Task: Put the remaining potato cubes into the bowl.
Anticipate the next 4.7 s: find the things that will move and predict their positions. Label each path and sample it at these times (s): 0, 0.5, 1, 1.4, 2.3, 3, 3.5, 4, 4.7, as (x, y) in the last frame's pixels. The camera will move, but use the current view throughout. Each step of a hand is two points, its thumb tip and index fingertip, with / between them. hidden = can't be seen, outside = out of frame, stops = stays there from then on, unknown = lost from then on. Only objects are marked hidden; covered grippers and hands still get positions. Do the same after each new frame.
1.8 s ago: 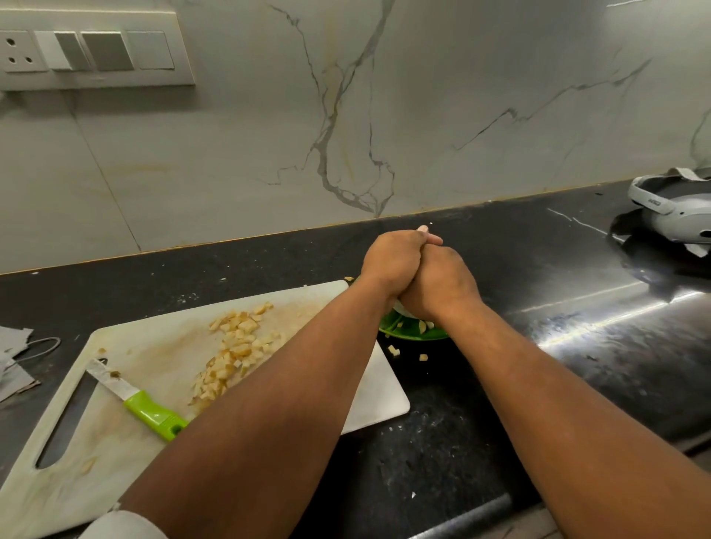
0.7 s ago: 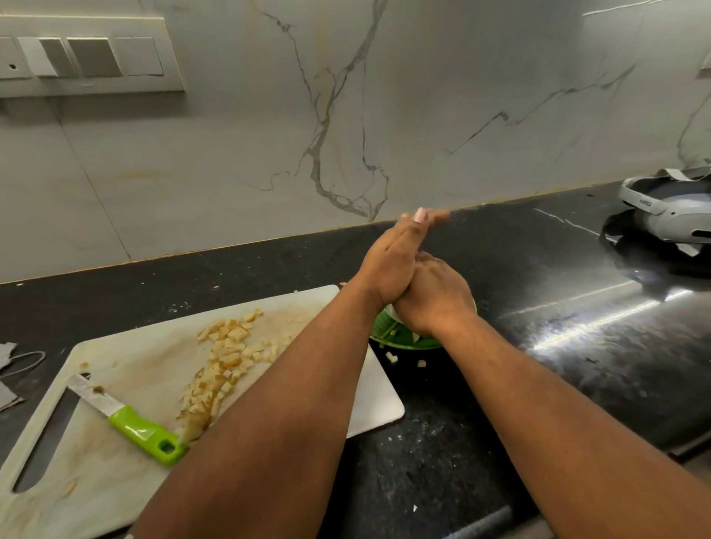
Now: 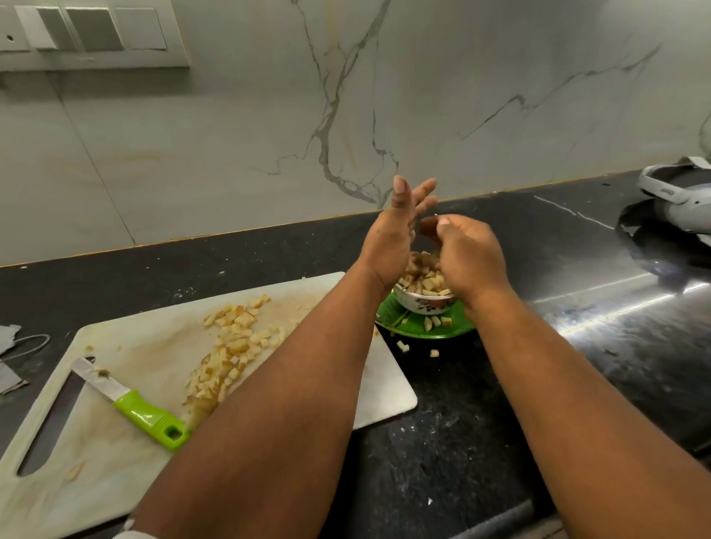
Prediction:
large handful of potato cubes: (228, 350) (228, 350) (228, 350) (243, 360) (252, 332) (256, 354) (234, 360) (230, 355) (224, 353)
green-handled knife: (131, 403) (131, 403) (131, 403) (135, 397) (123, 417) stops
left hand: (409, 173)/(431, 182) (321, 159)/(387, 165) (173, 219)/(219, 246) (150, 240)/(211, 260) (142, 233)/(221, 253) (161, 238)/(235, 268) (156, 247)/(240, 271) (163, 246)/(234, 275) (174, 248)/(235, 277)
right hand: (443, 220)/(418, 228) (483, 205)/(455, 209) (182, 425)/(173, 357) (176, 407)/(172, 379) (160, 363)/(211, 291) (191, 356)/(187, 340) (161, 399)/(159, 373) (161, 376)/(188, 374) (171, 369)/(198, 373)

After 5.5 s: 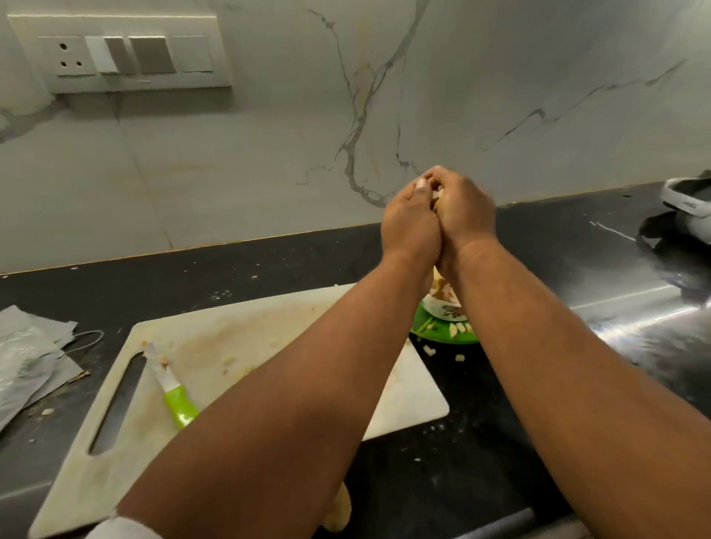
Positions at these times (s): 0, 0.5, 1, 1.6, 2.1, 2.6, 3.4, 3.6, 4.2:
large handful of potato cubes: (437, 197) (456, 218) (460, 268) hidden hidden hidden hidden hidden (447, 272)
left hand: (421, 189)/(450, 193) (443, 197)/(463, 191) (436, 191)/(467, 201) (459, 215)/(475, 204) (484, 223)/(493, 203) (466, 196)/(478, 199) (456, 203)/(479, 224) (439, 193)/(470, 218) (396, 187)/(441, 207)
right hand: (428, 184)/(412, 190) (453, 197)/(442, 205) (452, 211)/(432, 219) (446, 251)/(441, 256) (442, 253)/(441, 264) (447, 242)/(443, 258) (433, 262)/(431, 263) (449, 230)/(441, 254) (463, 215)/(433, 222)

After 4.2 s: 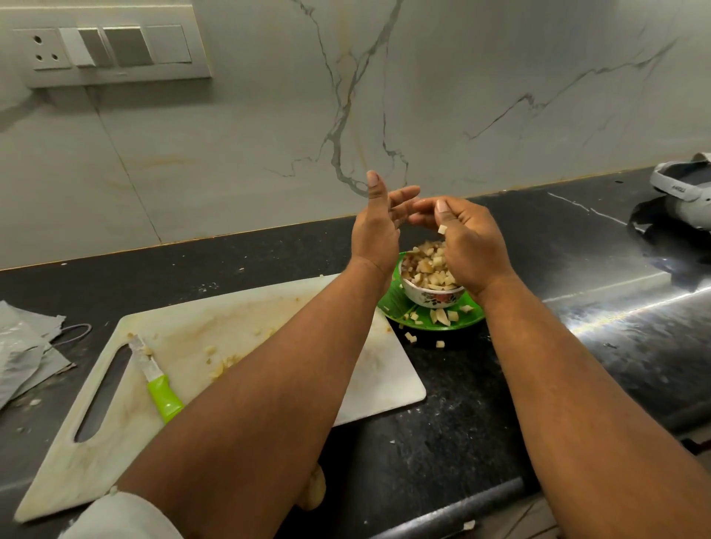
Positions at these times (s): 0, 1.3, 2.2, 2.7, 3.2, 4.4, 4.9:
small handful of potato cubes: (228, 362) (180, 371) (216, 357) (204, 355) hidden (417, 222) (422, 241)
left hand: (373, 175)/(421, 194) (179, 233)/(236, 255) (190, 238)/(257, 257) (204, 243)/(255, 266) (229, 249)/(258, 268) (400, 187)/(436, 236) (398, 206)/(436, 230)
right hand: (441, 201)/(411, 210) (230, 367)/(231, 364) (217, 381)/(259, 320) (227, 349)/(241, 350) (223, 343)/(245, 348) (402, 205)/(407, 231) (410, 215)/(413, 246)

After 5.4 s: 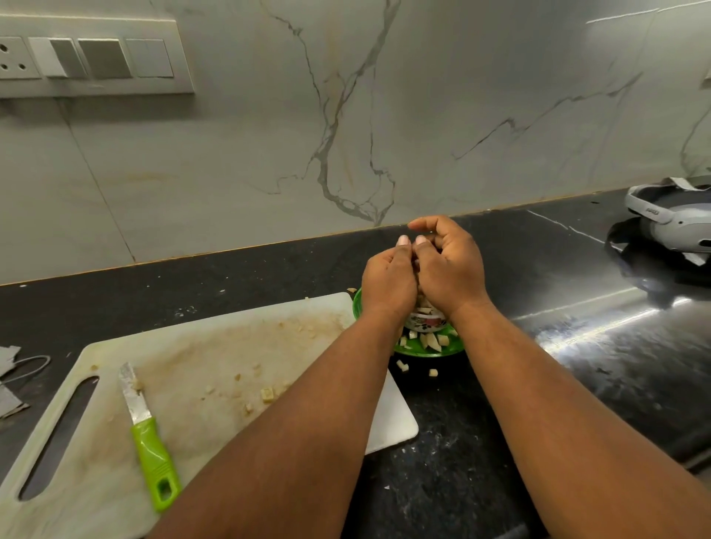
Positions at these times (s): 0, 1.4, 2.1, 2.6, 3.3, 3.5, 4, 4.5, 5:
few potato cubes: (267, 395) (267, 395) (267, 395) (267, 395) (267, 395) (267, 395) (267, 395) (252, 403) (254, 402)
left hand: (400, 238)/(427, 266) (381, 220)/(430, 244) (369, 219)/(402, 222) (332, 173)/(372, 193) (137, 253)/(216, 260) (144, 256)/(219, 268) (162, 257)/(234, 274) (199, 265)/(262, 294) (192, 266)/(253, 294)
right hand: (423, 237)/(409, 226) (454, 215)/(425, 219) (426, 258)/(422, 202) (405, 234)/(386, 213) (246, 357)/(240, 350) (187, 431)/(194, 409) (283, 349)/(263, 352) (242, 408)/(241, 387) (237, 410)/(238, 401)

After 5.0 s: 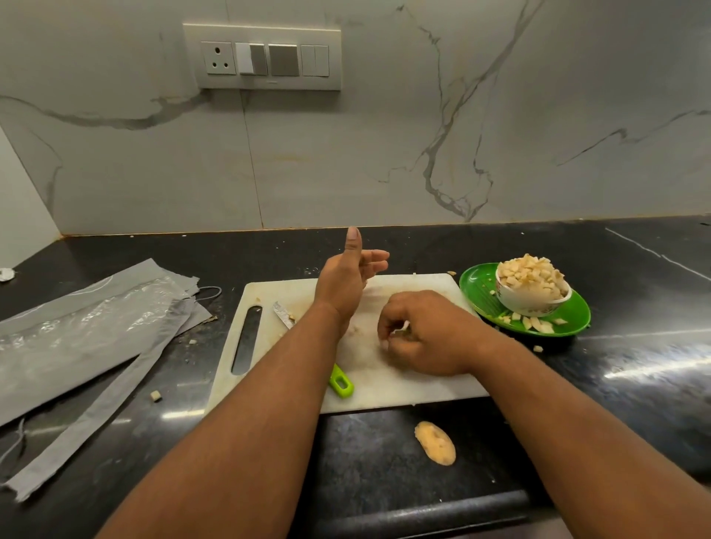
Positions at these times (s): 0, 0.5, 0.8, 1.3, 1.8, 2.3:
few potato cubes: (389, 342) (352, 337) (396, 316) (470, 282) (542, 248) hidden
left hand: (352, 229)/(388, 259) (352, 227)/(385, 257) (348, 228)/(381, 258) (382, 224)/(403, 249) (519, 233)/(511, 230) (446, 263)/(446, 266)
right hand: (381, 344)/(380, 338) (346, 336)/(355, 324) (354, 333)/(348, 327) (374, 322)/(377, 324) (543, 239)/(535, 247) (520, 242)/(520, 235)

